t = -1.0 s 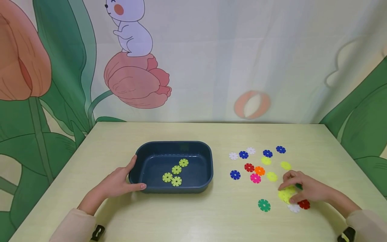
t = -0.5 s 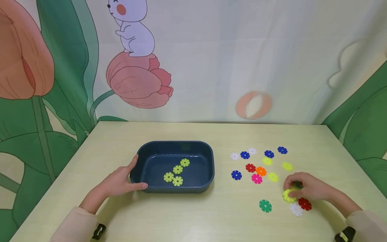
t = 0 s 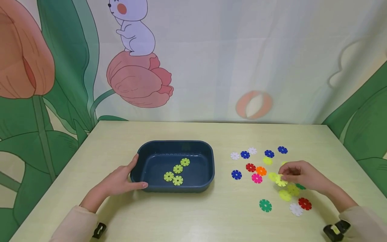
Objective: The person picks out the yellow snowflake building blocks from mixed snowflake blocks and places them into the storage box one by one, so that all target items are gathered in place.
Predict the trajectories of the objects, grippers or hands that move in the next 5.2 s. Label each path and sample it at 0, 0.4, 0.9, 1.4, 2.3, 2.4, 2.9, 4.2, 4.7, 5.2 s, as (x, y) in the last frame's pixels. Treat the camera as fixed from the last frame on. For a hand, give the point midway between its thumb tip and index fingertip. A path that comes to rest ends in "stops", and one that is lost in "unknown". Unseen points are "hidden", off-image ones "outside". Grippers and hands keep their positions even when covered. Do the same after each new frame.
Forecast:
yellow snowflake block: (281, 180) (261, 174) (238, 169) (211, 163) (176, 165) (169, 166) (156, 171) (153, 176) stops
right hand: (272, 173) (254, 166) (233, 162) (210, 156) (177, 158) (172, 159) (160, 164) (160, 161) (171, 160) (187, 161)

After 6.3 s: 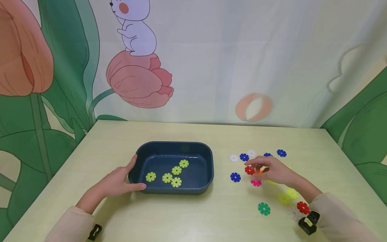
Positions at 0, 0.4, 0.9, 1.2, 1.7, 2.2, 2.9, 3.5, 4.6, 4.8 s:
yellow snowflake block: (272, 182) (272, 182) (272, 182) (273, 181) (271, 177) (250, 169) (212, 162) (181, 159) (160, 170) (160, 170)
right hand: (244, 168) (257, 171) (264, 177) (265, 176) (263, 171) (246, 163) (211, 156) (183, 154) (167, 163) (166, 164)

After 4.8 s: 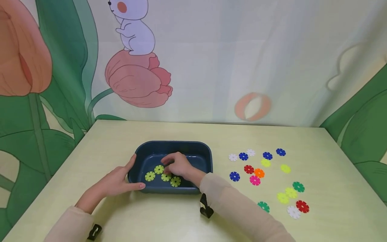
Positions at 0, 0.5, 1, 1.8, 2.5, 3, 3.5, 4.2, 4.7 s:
yellow snowflake block: (283, 198) (283, 198) (283, 198) (283, 198) (283, 198) (283, 198) (282, 194) (271, 175) (251, 173)
right hand: (166, 163) (172, 161) (188, 159) (221, 166) (261, 178) (273, 190) (273, 188) (265, 168) (247, 167)

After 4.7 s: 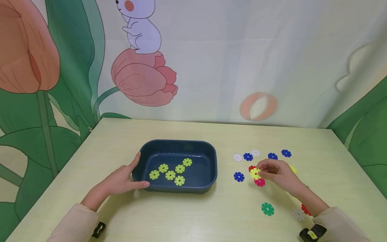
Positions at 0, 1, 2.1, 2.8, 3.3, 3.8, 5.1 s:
yellow snowflake block: (256, 173) (204, 161) (173, 164) stops
right hand: (252, 167) (204, 155) (176, 158) (179, 155) (191, 155) (212, 158) (264, 165)

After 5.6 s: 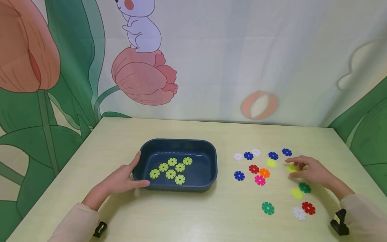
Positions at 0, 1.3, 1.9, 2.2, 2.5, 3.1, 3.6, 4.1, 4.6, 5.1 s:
yellow snowflake block: (292, 169) (279, 163) (253, 158) (238, 155) (223, 151) (195, 152) (172, 168) (162, 181) stops
right hand: (278, 164) (273, 157) (250, 153) (237, 150) (223, 147) (197, 148) (176, 162) (168, 171) (176, 165) (190, 157)

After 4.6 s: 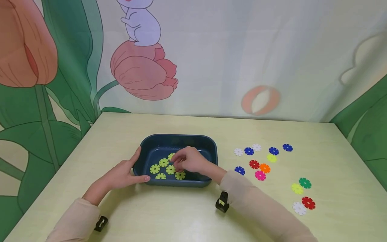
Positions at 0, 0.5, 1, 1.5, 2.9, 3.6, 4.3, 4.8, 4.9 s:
yellow snowflake block: (298, 188) (298, 188) (298, 188) (298, 188) (298, 188) (297, 190) (256, 170) (230, 161) (224, 159)
right hand: (176, 161) (190, 152) (211, 151) (233, 155) (284, 181) (286, 180) (251, 162) (228, 153) (222, 152)

